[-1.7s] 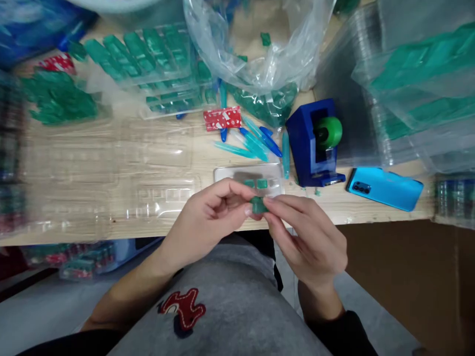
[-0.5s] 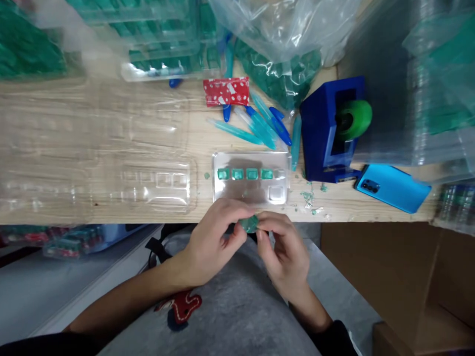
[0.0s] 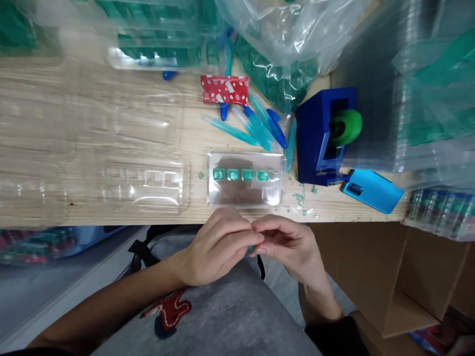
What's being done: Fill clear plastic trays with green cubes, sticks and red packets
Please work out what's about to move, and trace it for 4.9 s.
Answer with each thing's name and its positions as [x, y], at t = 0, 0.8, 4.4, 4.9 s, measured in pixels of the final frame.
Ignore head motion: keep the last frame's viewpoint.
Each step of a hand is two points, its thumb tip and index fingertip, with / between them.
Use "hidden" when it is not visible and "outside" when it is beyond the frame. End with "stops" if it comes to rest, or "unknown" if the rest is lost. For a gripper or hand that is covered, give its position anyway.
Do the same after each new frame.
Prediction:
green cube: [252, 247] [273, 174] hidden hidden
left hand: [248, 238]/[263, 238] [234, 200]/[234, 207] unknown
right hand: [258, 250]/[254, 230] [279, 182]/[270, 170] unknown

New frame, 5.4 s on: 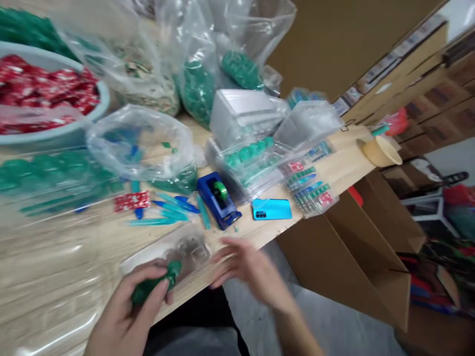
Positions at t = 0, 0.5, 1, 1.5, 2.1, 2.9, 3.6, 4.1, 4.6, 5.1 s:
handful of green cubes: [157, 282] [173, 281] [192, 277] [193, 282] [224, 260] [203, 270] [191, 287] [183, 281] [195, 271] [190, 268]
green cube: hidden hidden hidden hidden hidden [191, 264] [161, 285] [148, 287] [134, 264] [137, 266]
left hand: [169, 283]/[168, 272] [163, 296]/[179, 264] unknown
right hand: [242, 248]/[216, 241] [181, 264]/[168, 256] [188, 278]/[178, 263] [177, 302]/[174, 277] [229, 251]/[217, 253] [189, 274]/[176, 272] [176, 290]/[167, 285] [168, 283]/[160, 276] [179, 270]/[176, 266] [186, 262]/[178, 260]

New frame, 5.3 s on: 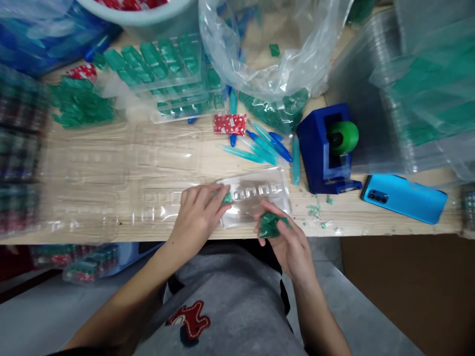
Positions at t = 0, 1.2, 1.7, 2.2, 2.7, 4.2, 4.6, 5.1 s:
handful of green cubes: [270, 225] [286, 227] [283, 230] [290, 226] [284, 226] [281, 241] [281, 254] [299, 241]
green cube: hidden [256, 215] [250, 228] [242, 193] [238, 194] hidden [240, 194] [240, 194]
green cube: hidden hidden hidden hidden hidden [265, 225] [262, 235] [252, 217]
left hand: [228, 206]/[231, 189] [244, 213]/[252, 211] [243, 220]/[246, 224] [236, 202]/[243, 201] [243, 202]/[244, 191] [263, 229]/[270, 222] [258, 238]/[266, 229] [249, 221]/[251, 210]
right hand: [277, 218]/[264, 204] [257, 221]/[262, 222] [263, 220]/[257, 223] [274, 217]/[268, 211] [269, 217]/[263, 213] [269, 222]/[258, 221] [267, 237]/[260, 241] [276, 231]/[274, 225]

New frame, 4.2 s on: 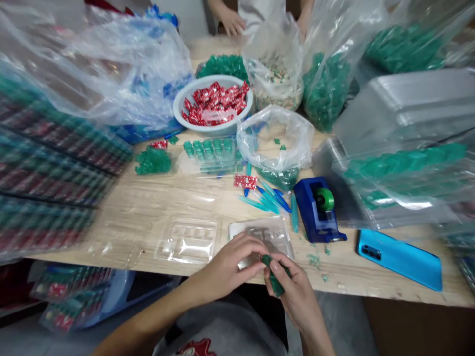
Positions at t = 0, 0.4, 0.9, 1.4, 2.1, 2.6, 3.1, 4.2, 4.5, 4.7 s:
handful of green cubes: [278, 280] [277, 283] [292, 278] [296, 282] [291, 269] [286, 262] [291, 268] [309, 275] [297, 267] [294, 266]
green cube: [266, 260] [262, 265] [255, 252] [253, 242] [257, 236] stops
green cube: hidden hidden hidden hidden hidden hidden [269, 263] [267, 234] stops
left hand: [264, 263]/[269, 257] [260, 267]/[266, 259] [253, 255]/[256, 245] [252, 249]/[255, 241] [259, 243]/[262, 232] [266, 262]/[276, 250] [265, 271]/[272, 259] [273, 242]/[266, 232] [272, 240]/[266, 232] [273, 248]/[275, 234]
right hand: [269, 259]/[260, 261] [267, 267]/[261, 271] [274, 268]/[273, 262] [280, 272]/[281, 281] [290, 257]/[285, 253] [277, 262]/[278, 242] [275, 261]/[277, 261] [295, 264]/[294, 267] [298, 260]/[290, 252] [300, 262]/[292, 242]

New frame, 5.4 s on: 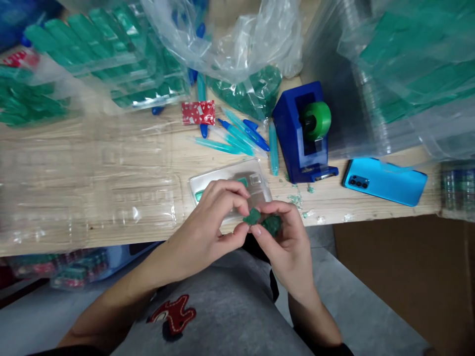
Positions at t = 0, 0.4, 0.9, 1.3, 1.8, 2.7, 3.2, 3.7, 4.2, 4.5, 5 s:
handful of green cubes: [272, 224] [271, 230] [268, 225] [264, 227] [270, 224] [321, 228] [315, 218] [315, 220] [323, 225] [325, 223] [318, 225]
green cube: [252, 217] [251, 213] [243, 212] [245, 226] [249, 216] [249, 183] [258, 179] [255, 179] stops
left hand: [242, 217]/[249, 217] [245, 220]/[250, 217] [229, 213]/[237, 216] [230, 229]/[240, 234] [240, 219]/[254, 207] [249, 189]/[249, 183] [264, 185]/[263, 177] [225, 210]/[230, 205] [296, 219]/[307, 206] [234, 218]/[234, 216] [217, 177]/[214, 181]
right hand: [252, 224]/[261, 212] [255, 223]/[249, 215] [252, 223]/[252, 212] [250, 223]/[248, 220] [258, 219]/[257, 219] [302, 215]/[300, 216] [299, 210]/[298, 202] [301, 208]/[297, 209] [310, 210]/[303, 205] [312, 209]/[308, 202] [255, 217]/[257, 214]

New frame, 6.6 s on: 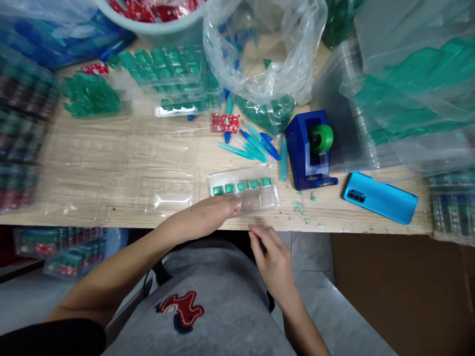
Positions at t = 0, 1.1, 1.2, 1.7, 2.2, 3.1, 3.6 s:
clear plastic tray: [243, 192] [256, 226] [256, 232] [266, 233] [273, 234] [364, 257] [260, 192]
handful of green cubes: hidden [264, 250] [265, 255] [273, 252] [269, 242] [269, 238] [269, 235]
green cube: [218, 190] [215, 222] [214, 227] [222, 227] [232, 234] [317, 238] [224, 173]
green cube: [230, 188] [233, 220] [230, 225] [241, 225] [247, 228] [341, 243] [245, 175]
green cube: [242, 186] [251, 219] [250, 224] [262, 223] [263, 224] [365, 247] [264, 180]
green cube: [254, 184] [270, 216] [270, 221] [283, 219] [281, 218] [389, 251] [282, 182]
green cube: [266, 182] [291, 213] [293, 218] [305, 215] [300, 213] [415, 255] [300, 186]
left hand: [238, 207]/[236, 219] [209, 204]/[221, 202] [220, 208]/[235, 200] [216, 200]/[223, 207] [239, 221]/[240, 223] [294, 202]/[304, 198] [229, 177]/[228, 161]
right hand: [253, 236]/[246, 229] [250, 247]/[241, 229] [251, 252]/[241, 234] [260, 250]/[249, 232] [254, 245]/[253, 246] [348, 256]/[341, 268] [258, 237]/[253, 207]

